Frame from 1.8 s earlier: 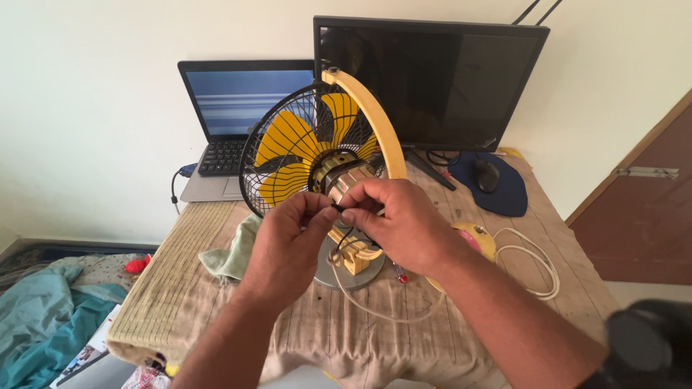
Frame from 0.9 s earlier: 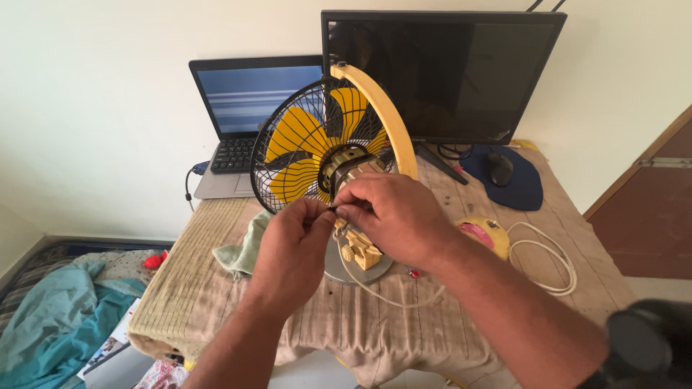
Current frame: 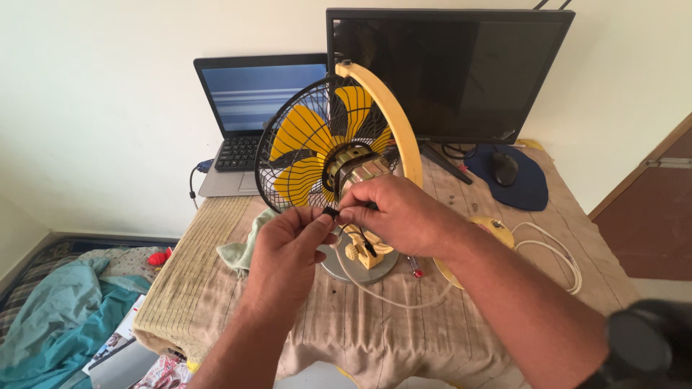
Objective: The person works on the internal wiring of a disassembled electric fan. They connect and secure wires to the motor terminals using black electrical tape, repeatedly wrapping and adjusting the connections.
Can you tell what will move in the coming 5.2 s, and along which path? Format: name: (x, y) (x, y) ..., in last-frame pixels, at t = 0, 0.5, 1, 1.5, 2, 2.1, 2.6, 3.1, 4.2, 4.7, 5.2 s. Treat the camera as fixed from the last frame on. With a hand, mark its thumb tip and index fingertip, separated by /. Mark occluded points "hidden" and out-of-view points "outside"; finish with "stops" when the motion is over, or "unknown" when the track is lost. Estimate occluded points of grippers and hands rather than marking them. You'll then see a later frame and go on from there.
black electrical tape strip: (331, 213) (327, 216) (327, 230) (327, 232) (357, 193) (360, 187) (366, 190) (398, 213) (409, 235) hidden hidden
fan wires with white power cord: (337, 237) (347, 239) (332, 243) (332, 253) (363, 225) (367, 220) (370, 218) (389, 245) (398, 251) (402, 240) (382, 242)
left hand: (325, 218)/(333, 224) (327, 230)/(328, 234) (321, 239)/(325, 243) (300, 225)/(321, 242) (365, 207)/(362, 204) (363, 202)/(360, 196) (364, 207)/(361, 193) (389, 228)/(387, 215) (400, 242)/(401, 235) (398, 222)/(391, 222) (387, 207)/(396, 215)
right hand: (339, 218)/(341, 219) (336, 214)/(346, 212) (331, 246)/(330, 220) (334, 233)/(330, 226) (366, 189)/(358, 187) (369, 184)/(363, 182) (367, 180)/(361, 183) (412, 140)/(413, 143) (406, 233)/(411, 229) (415, 225)/(417, 226) (407, 211)/(401, 204)

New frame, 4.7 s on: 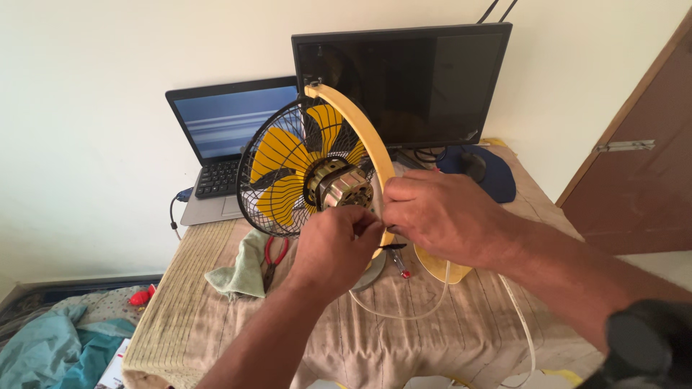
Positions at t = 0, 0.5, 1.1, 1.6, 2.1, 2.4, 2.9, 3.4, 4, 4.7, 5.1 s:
black electrical tape strip: hidden hidden (365, 198) (364, 196) (361, 194) (359, 194) (352, 191) (351, 186) (347, 191) (335, 177) (343, 171)
fan wires with white power cord: (384, 243) (365, 247) (358, 240) (354, 237) (353, 236) (353, 233) (349, 221) (348, 225) (342, 231) (337, 221) (344, 217)
left hand: (379, 227)/(372, 228) (367, 214)/(376, 221) (351, 196)/(360, 211) (355, 198)/(359, 207) (356, 193)/(360, 202) (354, 197)/(359, 202) (341, 189)/(347, 198) (344, 190)/(342, 193) (334, 188)/(333, 185) (317, 187)/(317, 186) (337, 188)/(344, 187)
right hand: (394, 227)/(397, 227) (386, 215)/(379, 209) (376, 209)/(365, 188) (366, 201)/(366, 206) (363, 201)/(363, 205) (364, 200)/(369, 201) (363, 193)/(372, 188) (359, 190)/(368, 185) (356, 196)/(361, 192) (352, 169)/(358, 161) (345, 156)/(346, 148)

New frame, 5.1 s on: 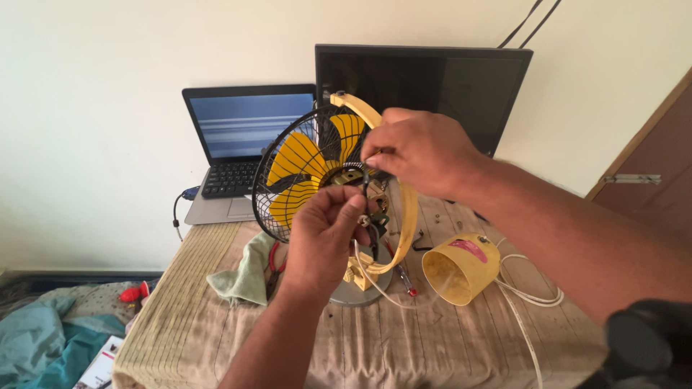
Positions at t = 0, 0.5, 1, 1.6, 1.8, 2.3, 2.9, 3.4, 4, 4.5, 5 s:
black electrical tape strip: (365, 179) (384, 200) (390, 237) (424, 258) (413, 251) (404, 231) (404, 234) (393, 224) (394, 202) stops
fan wires with white power cord: (362, 226) (375, 252) (380, 274) (390, 282) (391, 281) (395, 268) (381, 268) (384, 257) (386, 241) (382, 235) (384, 235)
left hand: (359, 197)/(365, 196) (384, 226)/(393, 235) (381, 241)/(384, 248) (402, 258)/(400, 248) (401, 256)/(399, 249) (393, 226)/(397, 231) (399, 234)/(396, 237) (387, 230)/(384, 223) (380, 209)/(379, 202) (374, 199)/(379, 192) (383, 215)/(382, 205)
right hand: (369, 165)/(370, 157) (380, 182)/(376, 171) (391, 134)/(396, 124) (434, 222)/(418, 256) (423, 247)/(415, 252) (407, 238)/(432, 237) (405, 241)/(403, 237) (402, 235)/(410, 234) (397, 207)/(391, 191) (395, 212)/(394, 204) (394, 209)/(400, 201)

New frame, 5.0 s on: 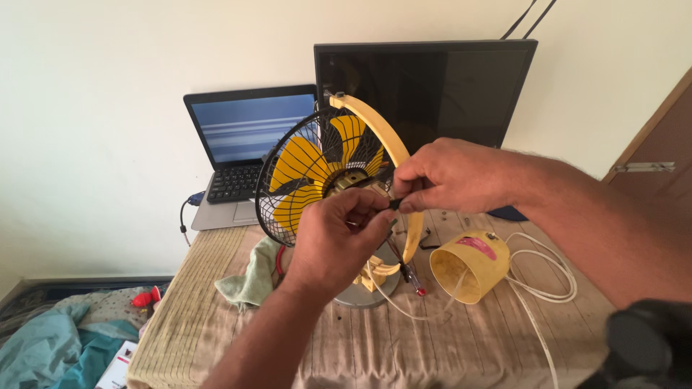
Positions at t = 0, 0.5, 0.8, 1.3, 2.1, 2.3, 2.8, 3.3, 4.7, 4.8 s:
black electrical tape strip: (395, 204) (388, 205) (378, 199) (379, 195) (384, 192) (381, 192) (377, 204) (413, 241) (390, 180) (387, 180)
fan wires with white power cord: (389, 240) (372, 235) (369, 226) (367, 224) (371, 253) (365, 254) (370, 257) (377, 283) (380, 223) (381, 223)
left hand: (388, 220)/(386, 210) (371, 217)/(372, 205) (361, 197)/(359, 180) (361, 196)/(357, 190) (374, 219)/(380, 222) (376, 221)/(382, 221) (386, 235)/(390, 241) (393, 265)/(399, 258) (379, 192)/(379, 189) (377, 190)/(379, 189)
right hand: (399, 214)/(405, 205) (400, 205)/(401, 194) (387, 210)/(393, 199) (393, 202)/(398, 192) (389, 180)/(389, 166) (384, 177)/(385, 161) (375, 182)/(381, 171) (381, 125)/(387, 75) (396, 192)/(398, 180) (397, 186)/(397, 177)

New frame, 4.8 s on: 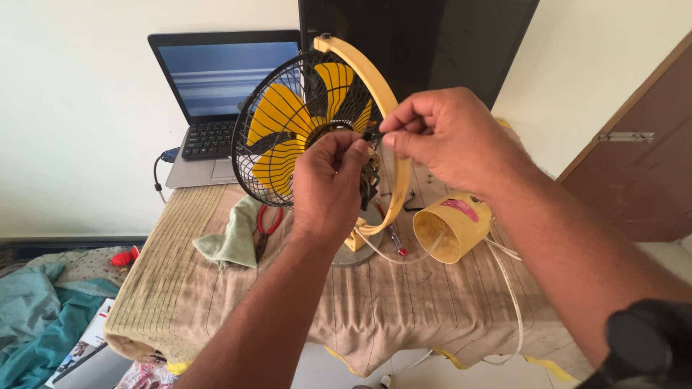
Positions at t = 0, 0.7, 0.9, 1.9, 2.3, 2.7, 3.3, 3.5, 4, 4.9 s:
black electrical tape strip: (374, 133) (370, 133) (371, 134) (357, 133) (351, 122) (346, 119) (332, 133) (328, 138) (317, 148) (328, 153)
fan wires with white power cord: (367, 179) (363, 177) (364, 176) (345, 176) (346, 173) (347, 171) (353, 175) (361, 182) (326, 180) (341, 181)
left hand: (363, 144)/(365, 144) (349, 134)/(360, 138) (352, 136)/(360, 142) (338, 128)/(336, 128) (332, 130)/(327, 127) (339, 130)/(345, 116) (354, 141)/(347, 136) (360, 149)/(355, 139) (309, 150)/(314, 140) (321, 155)/(315, 159)
right hand: (384, 139)/(384, 131) (389, 135)/(392, 128) (388, 136)/(390, 132) (371, 136)/(381, 128) (367, 116)/(373, 106) (347, 116)/(346, 102) (336, 100)/(319, 50) (303, 31)/(310, 9) (325, 162)/(323, 146) (331, 155)/(335, 149)

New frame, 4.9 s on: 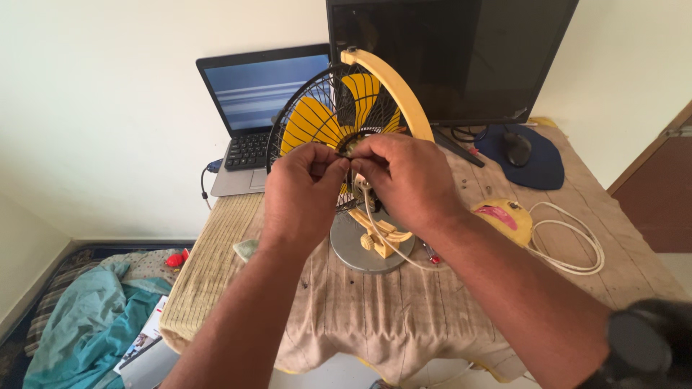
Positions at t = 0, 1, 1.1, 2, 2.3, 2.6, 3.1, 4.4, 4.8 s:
black electrical tape strip: (349, 160) (353, 148) (356, 148) (358, 151) (359, 152) (353, 156) (350, 161) (340, 179) (358, 186)
fan wires with white power cord: (363, 187) (365, 180) (365, 181) (367, 184) (365, 179) (363, 183) (363, 186) (356, 189) (351, 197)
left hand: (343, 163)/(338, 166) (351, 156)/(354, 154) (356, 153)/(358, 152) (354, 155)/(349, 154) (348, 155)/(345, 153) (347, 152)/(346, 155) (341, 158)/(339, 164) (328, 159)/(337, 175) (335, 151)/(342, 170)
right hand: (352, 163)/(356, 156) (356, 150)/(333, 133) (365, 149)/(340, 135) (370, 152)/(374, 142) (360, 154)/(365, 140) (357, 161)/(348, 149) (353, 167)/(358, 159) (332, 197)/(356, 171) (349, 201)/(359, 176)

